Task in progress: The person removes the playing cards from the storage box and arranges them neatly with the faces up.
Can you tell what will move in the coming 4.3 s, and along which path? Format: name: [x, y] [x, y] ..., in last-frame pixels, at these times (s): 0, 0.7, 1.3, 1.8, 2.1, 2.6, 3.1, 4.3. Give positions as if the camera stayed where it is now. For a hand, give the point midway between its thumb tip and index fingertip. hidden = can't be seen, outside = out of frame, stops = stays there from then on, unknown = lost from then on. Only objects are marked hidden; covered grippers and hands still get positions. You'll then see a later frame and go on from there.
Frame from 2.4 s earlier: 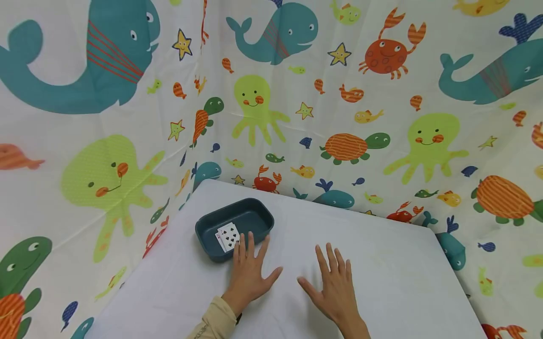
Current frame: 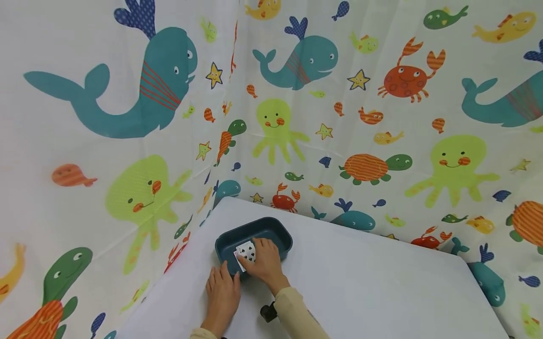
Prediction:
eight of spades playing card: [246, 252] [244, 246] [244, 246] [243, 245] [244, 245] [248, 254] [247, 250] [253, 241]
right hand: [240, 249] [240, 250] [240, 254] [241, 253] [242, 253] [240, 238] [239, 246] [244, 234]

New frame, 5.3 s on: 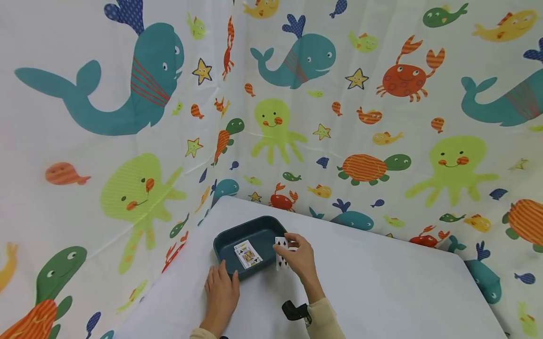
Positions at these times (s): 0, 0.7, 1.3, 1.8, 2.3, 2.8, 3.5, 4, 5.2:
eight of spades playing card: [281, 251] [294, 279] [292, 288] [291, 289] [289, 293] stops
right hand: [274, 242] [290, 271] [292, 281] [291, 284] [290, 266] [276, 242] [246, 237] [235, 244] [240, 256]

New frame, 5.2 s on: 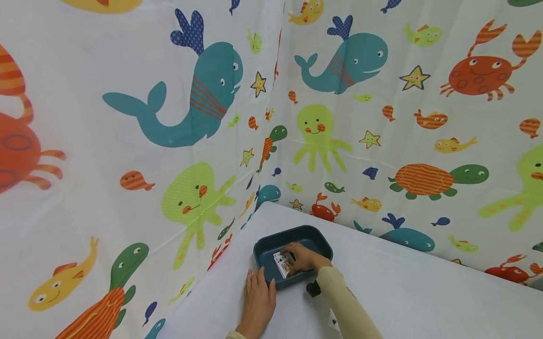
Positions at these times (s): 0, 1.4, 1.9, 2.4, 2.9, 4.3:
king of clubs playing card: [285, 263] [285, 262] [283, 264] [283, 264] [285, 263] [295, 253]
right hand: [279, 266] [278, 266] [277, 266] [277, 266] [279, 267] [288, 255]

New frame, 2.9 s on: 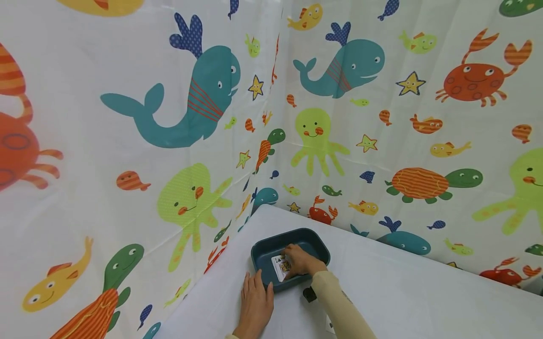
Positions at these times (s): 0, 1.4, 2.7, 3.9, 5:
king of clubs playing card: [283, 266] [293, 255] [361, 306] [355, 321] [355, 322]
right hand: [277, 270] [286, 257] [351, 307] [347, 322] [326, 270]

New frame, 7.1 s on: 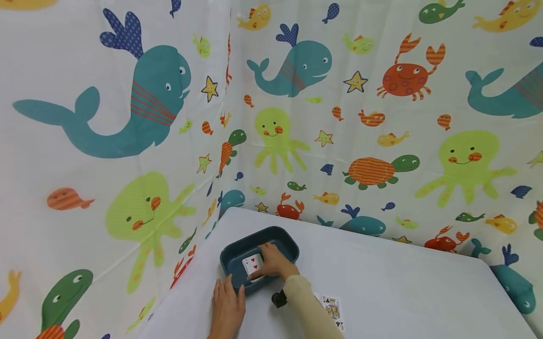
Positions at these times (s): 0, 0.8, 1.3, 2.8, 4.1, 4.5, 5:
three of hearts playing card: [254, 266] [253, 267] [252, 269] [253, 265] [290, 244] [316, 261] [339, 290]
left hand: [231, 283] [234, 284] [232, 285] [227, 291] [226, 270] stops
right hand: [248, 263] [249, 269] [249, 271] [247, 268] [290, 248] [316, 266] [339, 295]

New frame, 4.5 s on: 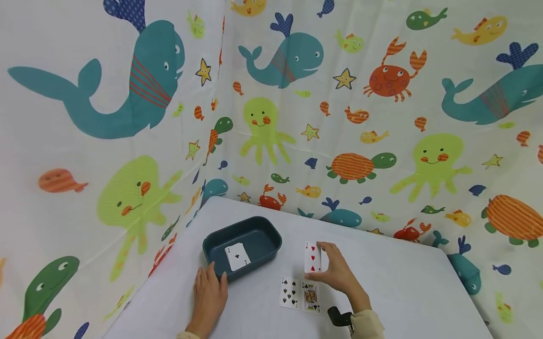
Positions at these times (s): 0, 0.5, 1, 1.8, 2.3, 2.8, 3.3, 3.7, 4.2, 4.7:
three of hearts playing card: [312, 257] [333, 282] [335, 295] [335, 298] stops
right hand: [306, 260] [327, 286] [329, 299] [329, 304] [326, 289] [308, 265] [297, 256] [285, 248] [269, 246] [253, 246]

